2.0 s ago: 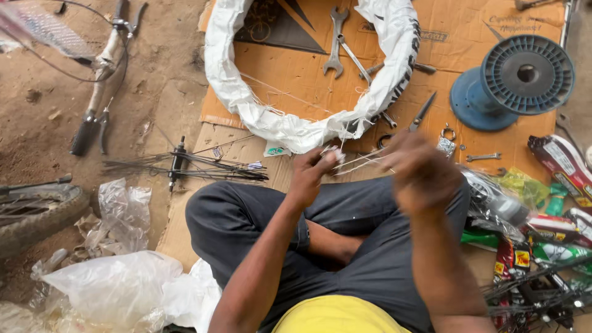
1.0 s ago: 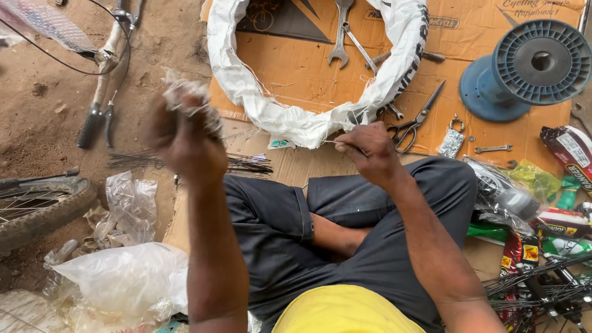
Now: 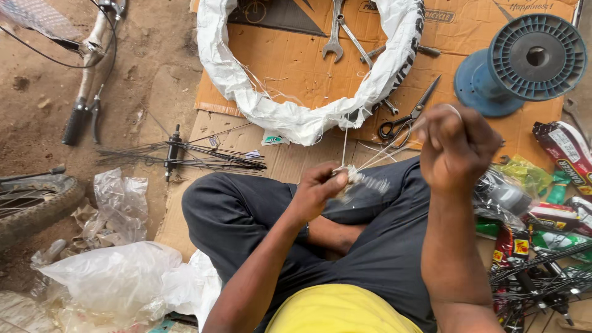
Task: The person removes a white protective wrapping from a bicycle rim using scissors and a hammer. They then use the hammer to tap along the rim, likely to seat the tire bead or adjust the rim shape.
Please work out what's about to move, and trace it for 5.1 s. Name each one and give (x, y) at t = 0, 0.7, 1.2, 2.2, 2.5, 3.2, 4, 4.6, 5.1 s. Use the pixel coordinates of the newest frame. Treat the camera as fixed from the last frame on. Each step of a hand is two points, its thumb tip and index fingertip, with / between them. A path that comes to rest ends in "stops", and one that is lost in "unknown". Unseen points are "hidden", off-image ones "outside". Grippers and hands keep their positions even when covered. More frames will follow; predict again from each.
wad of white string: (356, 179) (321, 180) (345, 158) outside (155, 204) stops
white woven sack: (310, 57) (310, 57) (310, 57) (310, 57) (327, 51) (327, 72) (315, 77) (310, 43) (412, 23)
bundle of black bicycle rims: hidden hidden hidden hidden hidden hidden (311, 54) (295, 22) (388, 11)
left hand: (343, 176)/(347, 175) (318, 176)/(324, 179) (321, 157)/(328, 156) outside outside (312, 131)/(309, 114) (240, 75)/(237, 72) (221, 66)/(239, 63) outside
right hand: (383, 155)/(373, 150) (387, 118)/(371, 133) (338, 215)/(340, 205) (362, 124)/(360, 124) (369, 117)/(368, 114) (353, 133)/(352, 124) (319, 138)/(320, 126) (298, 101)/(299, 76) (403, 91)/(400, 60)

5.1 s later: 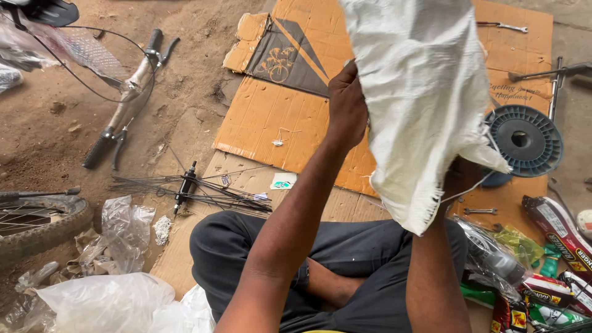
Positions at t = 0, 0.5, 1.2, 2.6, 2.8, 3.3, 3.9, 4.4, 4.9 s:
white woven sack: (421, 102) (448, 110) (422, 229) (335, 260) (334, 266) (339, 302) (445, 290) (386, 281) (216, 263)
bundle of black bicycle rims: (412, 97) (538, 101) (467, 90) (309, 93) (317, 92) (323, 126) stops
clear bubble wrap piece: hidden hidden (465, 132) (300, 154) (314, 161) (309, 194) stops
left hand: (371, 64)/(380, 60) (403, 95)/(390, 106) outside (256, 141)/(269, 139) (287, 147)/(288, 157) (302, 265)/(298, 249) (362, 217)/(351, 201) (331, 293)/(328, 255) (170, 281)/(156, 256)
right hand: (420, 157)/(417, 132) (512, 147)/(506, 133) (526, 64)/(515, 81) (306, 283)/(297, 272) (300, 295)/(287, 286) (331, 298)/(318, 277) (378, 291)/(374, 258) (356, 266)/(353, 234) (313, 278)/(317, 253)

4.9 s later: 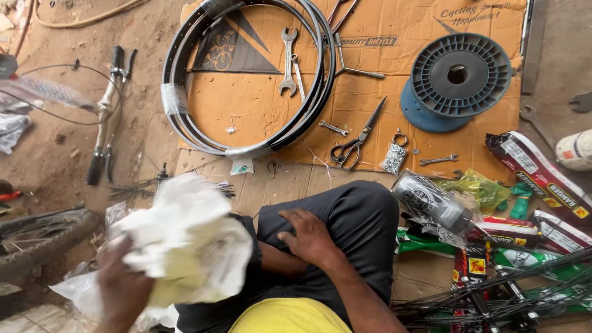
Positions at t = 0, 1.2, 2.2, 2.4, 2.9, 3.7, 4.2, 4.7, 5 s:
white woven sack: (185, 240) outside hidden hidden hidden hidden hidden hidden hidden
bundle of black bicycle rims: (250, 72) (250, 72) (258, 73) (273, 77) (275, 85) (271, 85) (271, 89) (258, 93) (258, 93)
black-handled scissors: (359, 141) (359, 141) (364, 146) (349, 159) (310, 211) (320, 181) (348, 145) (255, 226) (263, 210)
clear bubble wrap piece: (248, 150) (248, 150) (285, 146) (313, 149) (351, 128) (356, 128) (351, 128) (344, 128) (344, 128)
left hand: (152, 262)/(133, 244) (228, 175)/(221, 163) (270, 155)/(259, 147) (297, 161)/(286, 158) (309, 178)/(301, 154) (310, 173)/(300, 171) (309, 175)/(301, 173) (246, 126)/(248, 118) (265, 152)/(261, 146)
right hand: (280, 238)/(281, 214) (317, 213)/(318, 202) (376, 147)/(388, 133) (370, 158)/(362, 155) (325, 206)/(313, 204) (339, 176)/(333, 171) (373, 124)/(359, 133) (281, 248)/(297, 211) (298, 208)/(298, 201)

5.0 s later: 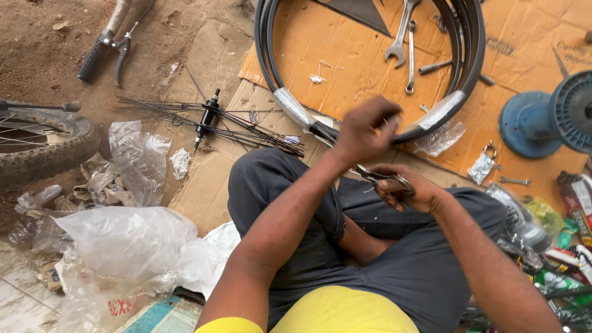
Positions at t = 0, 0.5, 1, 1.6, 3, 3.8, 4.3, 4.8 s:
bundle of black bicycle rims: (370, 48) (374, 47) (377, 48) (375, 25) (375, 25) (380, 46) (389, 69) (381, 47)
black-handled scissors: (375, 178) (324, 142) (292, 119) outside outside (497, 123) (521, 147) (407, 132)
clear bubble wrap piece: (440, 122) (441, 119) (438, 127) (434, 108) (434, 108) (440, 123) (448, 136) (457, 106)
left hand: (398, 119)/(397, 111) (395, 149)/(386, 143) (390, 144)/(390, 144) (348, 51)/(344, 49) (288, 27)/(291, 27) (304, 132)/(309, 117) (413, 170)/(393, 164) (315, 98)/(318, 84)
right hand: (382, 183)/(366, 175) (334, 174)/(339, 148) (289, 151)/(306, 123) (322, 14)/(298, 38) (279, 12)/(283, 23) (455, 128)/(462, 125) (479, 137)/(494, 144) (409, 134)/(390, 124)

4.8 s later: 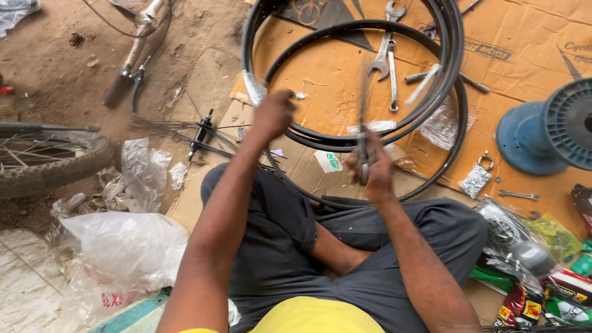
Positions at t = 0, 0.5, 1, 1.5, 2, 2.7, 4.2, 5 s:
bundle of black bicycle rims: (353, 60) (346, 51) (354, 45) (352, 39) (356, 38) (362, 36) (358, 66) (358, 66)
black-handled scissors: (363, 134) (290, 130) (263, 110) (264, 102) (263, 87) (268, 75) (456, 175) (456, 175)
left hand: (290, 111)/(293, 98) (252, 84)/(249, 84) (260, 91)/(254, 90) (255, 89)/(255, 91) (262, 87)/(262, 92) (272, 93)/(267, 98) (243, 96)/(243, 99) (379, 191)/(378, 188)
right hand: (374, 138)/(360, 131) (293, 137)/(295, 135) (262, 120)/(269, 112) (263, 115)/(269, 106) (260, 81)/(265, 101) (265, 68)/(263, 74) (442, 156)/(438, 153) (435, 151)/(451, 130)

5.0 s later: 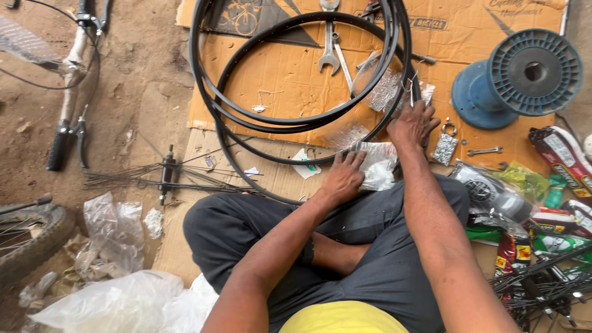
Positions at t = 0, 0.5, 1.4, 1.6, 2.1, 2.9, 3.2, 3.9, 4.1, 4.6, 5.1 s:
bundle of black bicycle rims: (301, 65) (301, 65) (301, 65) (301, 65) (301, 65) (297, 75) (298, 68) (294, 52) (291, 56) (287, 81) (283, 81)
clear bubble wrap piece: (393, 93) (387, 152) (353, 168) (334, 168) (303, 167) (72, 216) hidden hidden hidden hidden hidden
left hand: (357, 181)/(355, 179) (356, 172)/(355, 168) (356, 167)/(342, 158) (336, 165)/(334, 156) (305, 159)/(288, 151) (94, 245)/(66, 259) (57, 330)/outside (316, 115)/(294, 113) (331, 141)/(304, 145) (182, 104)/(137, 110) (337, 151)/(321, 138)
right hand: (398, 126)/(407, 102) (397, 133)/(398, 136) (355, 172)/(350, 166) (338, 184)/(336, 157) (366, 157)/(378, 137) (353, 157)/(352, 153) (355, 146)/(357, 144) (369, 128)/(370, 126) (366, 124)/(383, 118) (361, 122)/(397, 112) (370, 115)/(367, 118)

